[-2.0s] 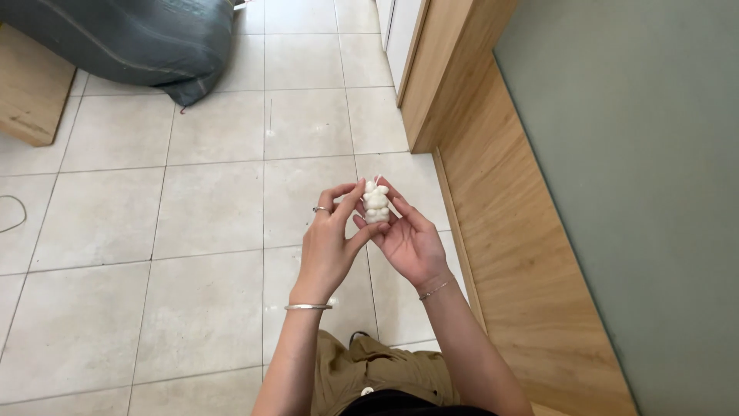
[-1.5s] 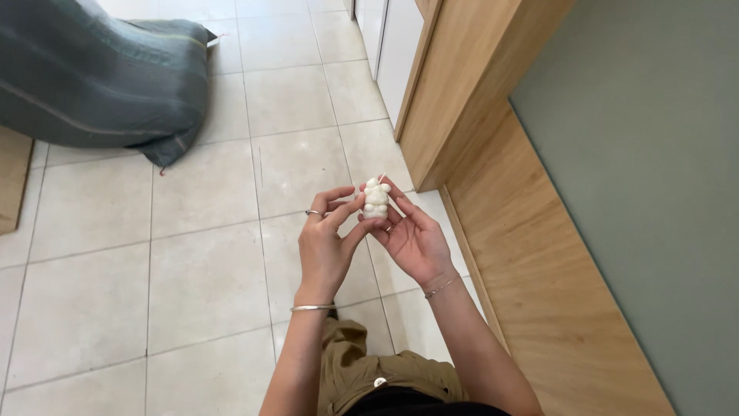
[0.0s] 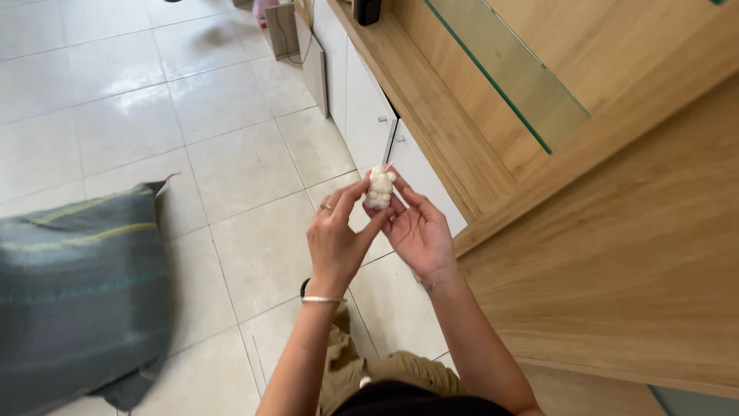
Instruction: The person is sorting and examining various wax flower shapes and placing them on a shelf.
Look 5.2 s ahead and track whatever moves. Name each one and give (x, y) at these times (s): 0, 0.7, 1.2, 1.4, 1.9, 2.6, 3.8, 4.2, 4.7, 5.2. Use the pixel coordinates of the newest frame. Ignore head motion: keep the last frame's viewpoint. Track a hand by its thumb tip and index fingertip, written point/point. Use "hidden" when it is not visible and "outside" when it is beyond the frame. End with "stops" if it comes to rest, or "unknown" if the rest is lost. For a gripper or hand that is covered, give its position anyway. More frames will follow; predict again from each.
white bear-shaped wax candle: (380, 188) outside outside outside outside outside hidden hidden hidden hidden
left hand: (386, 209)/(366, 179) (327, 5)/outside outside outside outside outside outside/(322, 3) (307, 87)/(306, 100) (353, 210)/(383, 235) (479, 392)/outside
right hand: (409, 188)/(388, 167) (357, 23)/(344, 10) outside outside outside outside (302, 34)/(312, 36) (247, 128)/(262, 129) (282, 258)/(296, 263) outside

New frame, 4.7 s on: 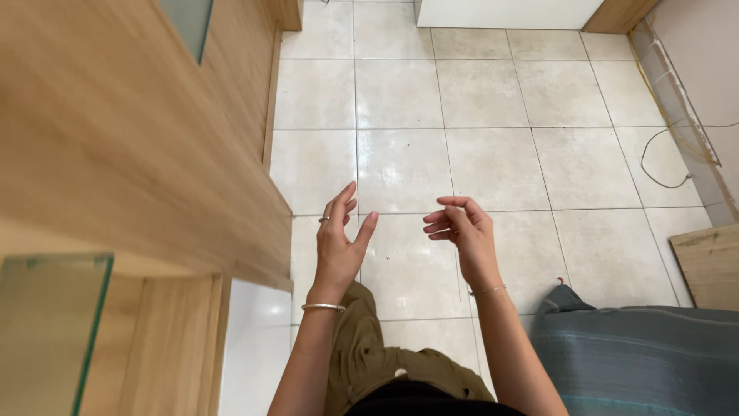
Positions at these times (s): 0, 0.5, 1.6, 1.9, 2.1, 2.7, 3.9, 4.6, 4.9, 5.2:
left hand: (375, 214)/(355, 185) (339, 67)/(349, 40) outside outside outside outside outside outside outside outside
right hand: (451, 207)/(438, 203) (431, 57)/(426, 54) outside outside outside outside outside outside outside outside

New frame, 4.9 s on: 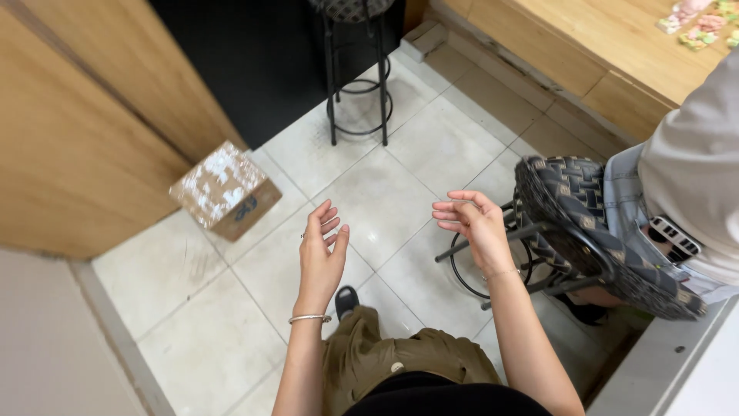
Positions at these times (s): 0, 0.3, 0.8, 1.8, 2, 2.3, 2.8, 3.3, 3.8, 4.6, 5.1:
left hand: (345, 227)/(329, 203) (331, 149)/(310, 117) (393, 49)/(358, 9) outside outside outside outside outside outside outside outside
right hand: (460, 201)/(451, 194) (440, 152)/(433, 145) (477, 62)/(474, 58) outside outside outside outside outside outside outside outside

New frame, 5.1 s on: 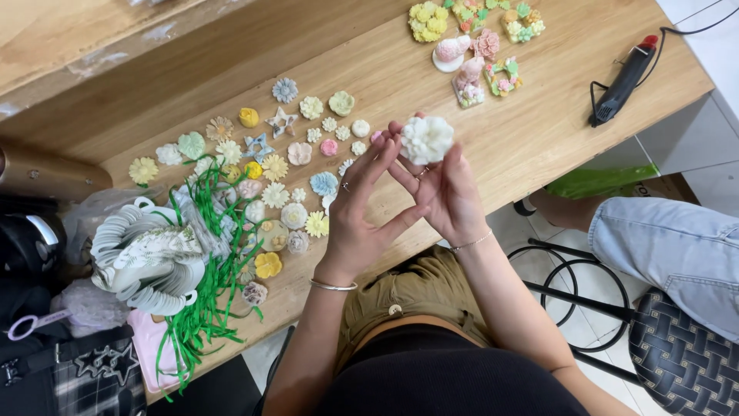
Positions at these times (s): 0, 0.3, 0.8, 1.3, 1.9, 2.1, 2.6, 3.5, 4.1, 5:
white layered wax flower: (426, 140) (421, 135) (414, 144) (403, 148) (393, 150) (399, 154) (399, 146) (418, 125) (390, 154) outside
left hand: (424, 208)/(389, 144) (425, 209)/(402, 154) (409, 197)/(384, 147) (409, 178)/(391, 122) (386, 158)/(386, 133) (375, 152)/(394, 133) (366, 144)/(418, 142) (450, 160)/(398, 83) (416, 164)/(374, 136) outside
right hand: (457, 147)/(421, 115) (453, 134)/(413, 110) (446, 154)/(423, 111) (395, 175)/(421, 114) (405, 186)/(410, 127) (419, 182)/(414, 127) (451, 152)/(403, 127) (476, 105)/(420, 112) (424, 114)/(380, 145) outside

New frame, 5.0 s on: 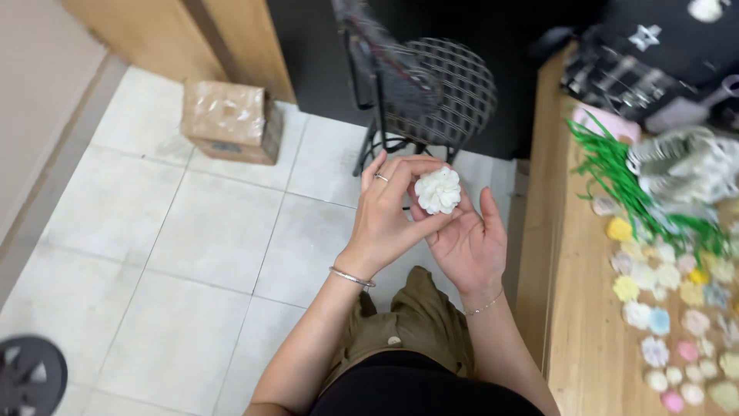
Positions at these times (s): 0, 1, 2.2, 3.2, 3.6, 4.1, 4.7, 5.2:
white layered wax flower: (438, 191) (132, 229) outside outside outside hidden hidden hidden
left hand: (452, 215)/(436, 171) (150, 217)/(96, 232) outside outside outside unknown
right hand: (489, 191)/(447, 173) (153, 174)/(136, 220) outside outside outside unknown

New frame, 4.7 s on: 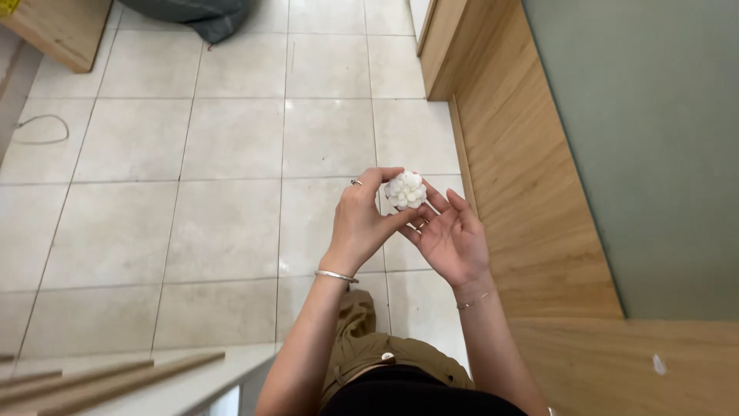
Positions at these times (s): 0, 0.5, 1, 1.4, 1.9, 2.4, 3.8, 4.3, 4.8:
white layered wax flower: (405, 191) (396, 22) outside outside outside outside outside outside outside
left hand: (414, 211)/(399, 175) (401, 30)/outside outside outside outside outside outside outside outside
right hand: (452, 193)/(415, 178) (437, 34)/(410, 27) outside outside outside outside outside outside outside

